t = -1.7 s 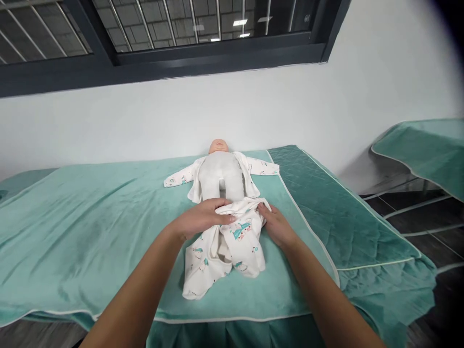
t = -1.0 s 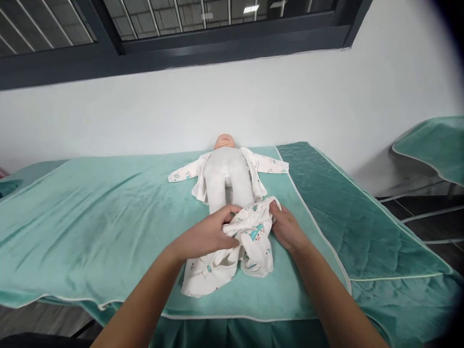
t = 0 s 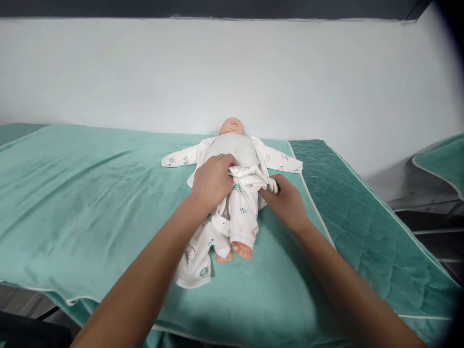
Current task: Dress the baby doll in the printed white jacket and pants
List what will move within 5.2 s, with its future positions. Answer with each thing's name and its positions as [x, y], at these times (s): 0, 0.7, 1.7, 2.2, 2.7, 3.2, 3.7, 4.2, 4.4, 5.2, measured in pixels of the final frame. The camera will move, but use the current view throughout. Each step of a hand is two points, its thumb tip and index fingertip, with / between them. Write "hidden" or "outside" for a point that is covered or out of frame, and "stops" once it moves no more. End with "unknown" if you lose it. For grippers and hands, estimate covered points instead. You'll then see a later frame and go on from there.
printed white baby pants: [233, 217] [224, 223] [222, 221] [224, 219] [223, 221] [226, 220] [226, 219] [229, 215] [228, 215] [228, 209]
left hand: [225, 177]/[237, 170] [225, 187]/[226, 177] [215, 176]/[211, 183] [225, 185]/[221, 180] [227, 185]/[224, 177] [227, 188]/[222, 184] [221, 183]/[216, 181] [222, 183]/[216, 183] [221, 183]/[215, 182] [223, 182]/[214, 186]
right hand: [261, 188]/[265, 187] [225, 191]/[230, 187] [228, 183]/[233, 181] [235, 175]/[237, 174] [231, 181]/[233, 180] [232, 176]/[233, 175] [229, 182]/[229, 181] [227, 180]/[229, 180] [227, 204]/[219, 188] [227, 204]/[218, 189]

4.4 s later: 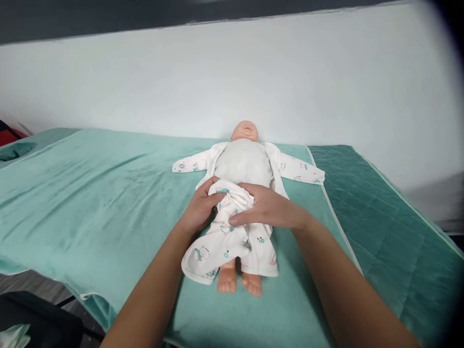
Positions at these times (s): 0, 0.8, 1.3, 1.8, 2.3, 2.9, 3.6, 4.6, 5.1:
printed white baby pants: [235, 232] [235, 225] [241, 226] [244, 243] [242, 257] [236, 257] [237, 250] [240, 230] [240, 225]
left hand: [228, 194]/[223, 191] [231, 194]/[222, 196] [235, 199]/[226, 203] [232, 237]/[235, 249] [236, 301]/[234, 288] [207, 275]/[209, 286] [206, 244]/[206, 248] [206, 204]/[200, 199] [209, 211]/[209, 211]
right hand: [233, 220]/[226, 200] [234, 221]/[225, 201] [240, 203]/[234, 197] [242, 217]/[236, 214] [247, 229]/[238, 230] [239, 237]/[240, 234] [241, 236]/[243, 233] [238, 205]/[240, 210] [241, 197]/[246, 202]

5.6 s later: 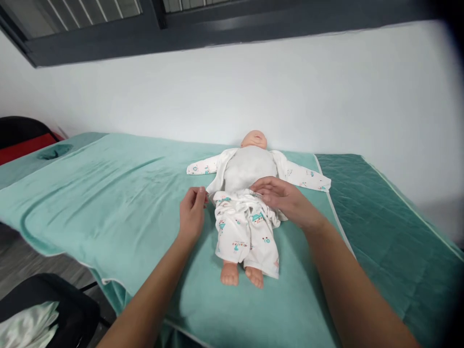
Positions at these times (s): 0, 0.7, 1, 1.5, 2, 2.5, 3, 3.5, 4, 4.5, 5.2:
printed white baby pants: [246, 230] [246, 238] [246, 238] [246, 238] [249, 244] [248, 238] [246, 231] [247, 219] [247, 225] stops
left hand: [203, 189]/[207, 199] [212, 164]/[208, 172] [201, 171]/[199, 172] [228, 176]/[228, 177] [230, 210]/[231, 205] [233, 183]/[230, 183] [230, 179]/[226, 183] [223, 169]/[219, 173] [226, 176]/[224, 180] [224, 194]/[225, 186] [227, 187]/[225, 182]
right hand: [260, 197]/[254, 190] [282, 180]/[284, 181] [307, 182]/[310, 179] [275, 180]/[274, 179] [253, 200]/[260, 205] [250, 206]/[258, 201] [265, 184]/[267, 189] [277, 169]/[280, 172] [275, 186]/[277, 191] [271, 198]/[272, 197] [277, 199]/[275, 198]

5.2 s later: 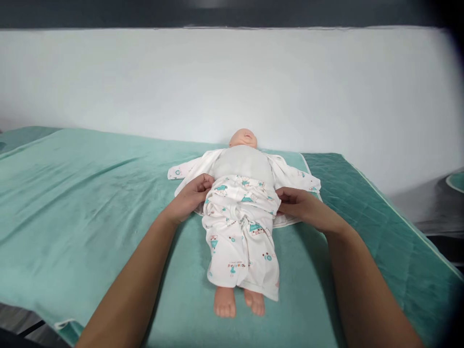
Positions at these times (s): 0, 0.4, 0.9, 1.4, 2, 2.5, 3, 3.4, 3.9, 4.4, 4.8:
left hand: [217, 195]/[214, 189] [214, 191]/[212, 188] [214, 181]/[208, 178] [216, 180]/[215, 178] [221, 186]/[220, 184] [220, 190]/[220, 188] [219, 182]/[216, 184] [221, 184]/[218, 181] [214, 187]/[221, 180] [218, 198]/[222, 191] [213, 201]/[221, 191]
right hand: [274, 207]/[271, 205] [274, 199]/[273, 199] [272, 183]/[279, 190] [269, 185]/[270, 186] [271, 189]/[269, 185] [269, 195]/[269, 185] [267, 190]/[271, 183] [270, 189]/[274, 180] [271, 190]/[271, 185] [265, 198]/[265, 192] [268, 195]/[265, 191]

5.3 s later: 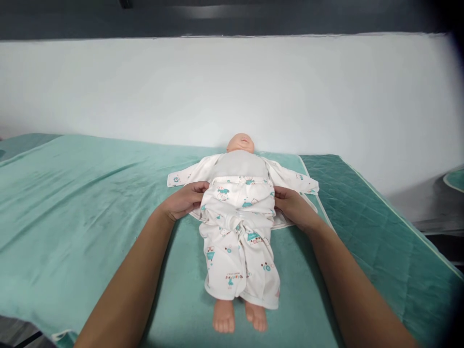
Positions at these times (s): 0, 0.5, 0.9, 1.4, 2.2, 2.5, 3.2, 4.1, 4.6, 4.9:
left hand: [213, 200]/[214, 195] [210, 194]/[204, 196] [208, 186]/[203, 188] [215, 191]/[215, 183] [216, 183]/[215, 182] [214, 181]/[216, 187] [215, 191]/[216, 186] [217, 183]/[223, 175] [216, 195]/[219, 182] [214, 199]/[219, 182]
right hand: [265, 200]/[264, 199] [267, 193]/[270, 202] [265, 189]/[271, 198] [268, 195]/[267, 198] [267, 194]/[268, 198] [268, 194]/[269, 199] [270, 195]/[269, 199] [270, 188]/[264, 187] [265, 199]/[259, 190] [265, 201]/[259, 191]

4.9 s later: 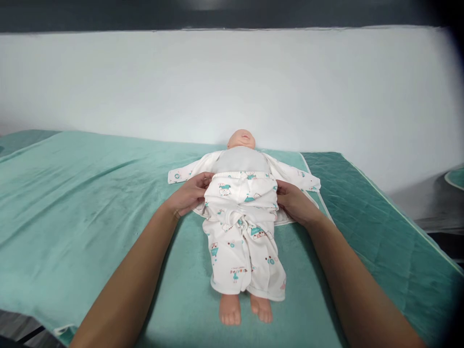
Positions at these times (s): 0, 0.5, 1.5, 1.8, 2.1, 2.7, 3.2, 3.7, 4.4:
left hand: [216, 195]/[220, 179] [219, 193]/[221, 184] [223, 190]/[228, 182] [227, 194]/[231, 183] [218, 186]/[224, 179] [222, 188]/[225, 183] [218, 182]/[229, 182] stops
right hand: [267, 197]/[260, 188] [265, 194]/[260, 190] [261, 193]/[255, 181] [260, 196]/[255, 182] [266, 185]/[261, 181] [268, 188]/[264, 187] [267, 192]/[259, 189] [263, 203]/[257, 202] [261, 205]/[255, 207]

